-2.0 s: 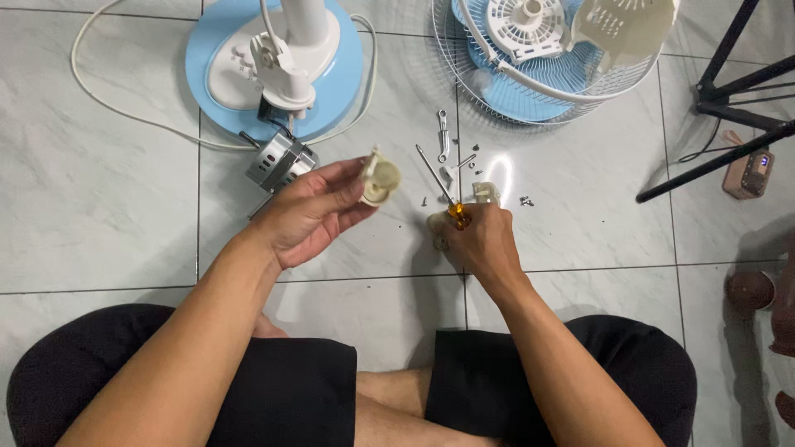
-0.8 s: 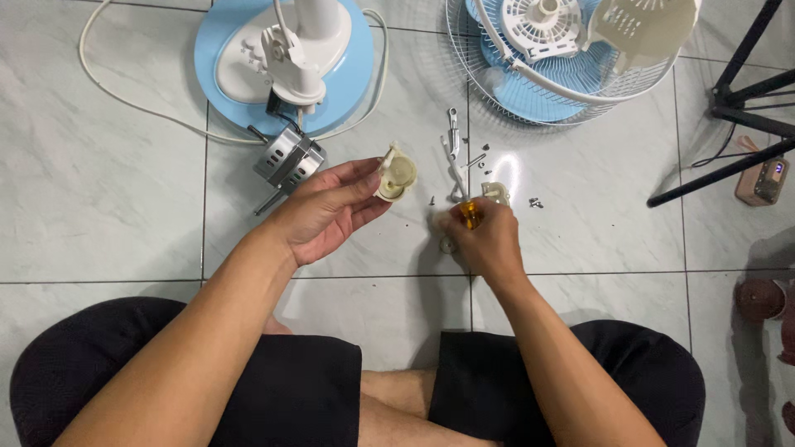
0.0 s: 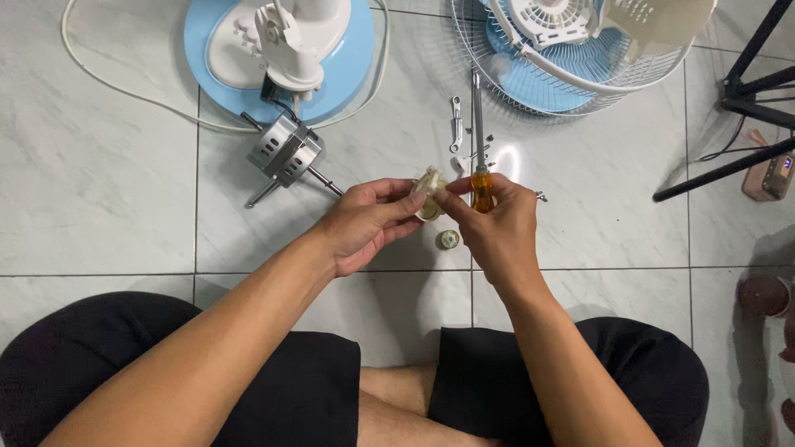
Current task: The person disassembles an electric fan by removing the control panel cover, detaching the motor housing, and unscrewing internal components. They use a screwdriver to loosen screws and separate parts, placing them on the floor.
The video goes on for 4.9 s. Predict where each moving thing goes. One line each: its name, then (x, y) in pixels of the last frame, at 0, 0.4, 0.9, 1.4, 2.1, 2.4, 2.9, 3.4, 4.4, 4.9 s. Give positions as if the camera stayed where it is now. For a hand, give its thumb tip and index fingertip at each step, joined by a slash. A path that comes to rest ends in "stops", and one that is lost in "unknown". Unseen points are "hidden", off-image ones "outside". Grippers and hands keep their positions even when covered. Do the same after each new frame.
orange-handled screwdriver: (481, 175) (488, 172) (476, 172) (496, 147) (547, 143) (544, 143) (517, 152) (496, 162) (472, 163) (476, 164)
cream plastic gearbox housing: (430, 195) (429, 195) (430, 194) (422, 180) (410, 173) (414, 174) (414, 177) stops
small white plastic gear: (436, 191) (435, 192) (435, 191) (424, 178) (411, 172) (416, 174) (417, 177) stops
left hand: (417, 194)/(424, 191) (418, 193)/(426, 190) (421, 194)/(426, 189) (403, 178)/(417, 175) (389, 169)/(403, 166) (393, 171)/(409, 169) (396, 171)/(411, 172) (400, 172)/(413, 173) stops
right hand: (440, 193)/(451, 194) (444, 186)/(452, 191) (442, 188)/(453, 187) (479, 187)/(500, 145) (609, 143)/(639, 108) (594, 142)/(679, 105) (548, 143)/(631, 107) (512, 162)/(600, 123) (520, 153)/(529, 128) (521, 160)/(536, 131)

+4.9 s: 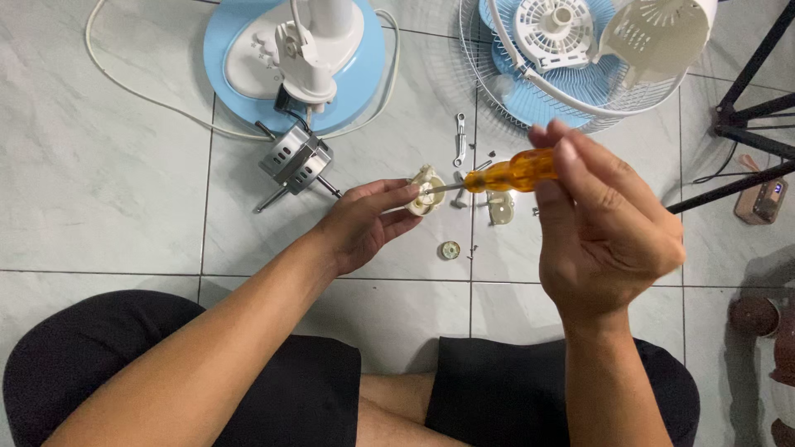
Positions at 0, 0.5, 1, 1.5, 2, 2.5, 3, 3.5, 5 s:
orange-handled screwdriver: (494, 178) (502, 182) (531, 215) (496, 216) (490, 214) (491, 210) (496, 207) (544, 193) (563, 190)
cream plastic gearbox housing: (426, 191) (429, 194) (437, 179) (429, 176) (435, 186) (437, 184) (452, 177) (451, 185) (447, 194)
small white plastic gear: (430, 190) (433, 193) (440, 178) (441, 184) (441, 191) (443, 189) (456, 178) (456, 184) (454, 192)
left hand: (413, 188)/(421, 188) (418, 189)/(425, 192) (409, 174)/(431, 171) (430, 194)/(436, 172) (430, 204)/(439, 178) (432, 195)/(441, 177) (429, 193)/(447, 186) (431, 204)/(443, 183) (436, 215)/(441, 190)
right hand: (536, 175)/(551, 149) (499, 188)/(552, 132) (504, 184)/(503, 161) (464, 198)/(457, 183) (464, 197)/(455, 193) (463, 197)/(458, 191) (470, 193)/(472, 191) (568, 159)/(592, 98) (564, 187)/(673, 205)

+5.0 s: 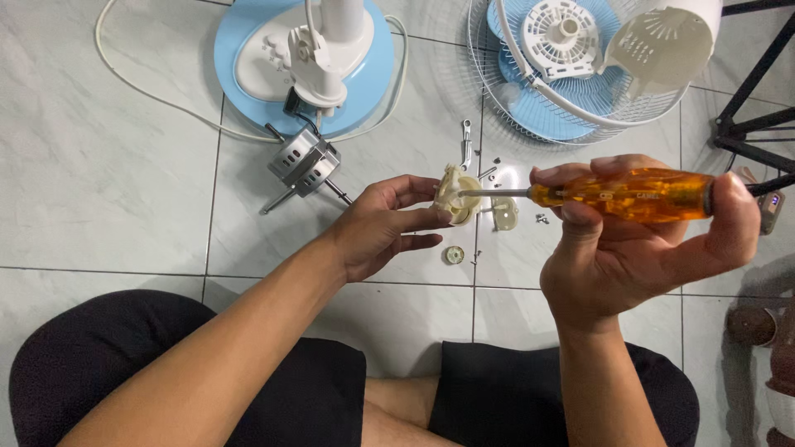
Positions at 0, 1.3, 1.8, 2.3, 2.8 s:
orange-handled screwdriver: (578, 194) (535, 183) (536, 182) (542, 183) (543, 179)
left hand: (446, 216)/(450, 191) (438, 210)/(436, 183) stops
right hand: (577, 191)/(689, 212) (585, 196)/(613, 171) (583, 187)/(605, 170) (587, 191)/(612, 178) (598, 184)/(611, 164)

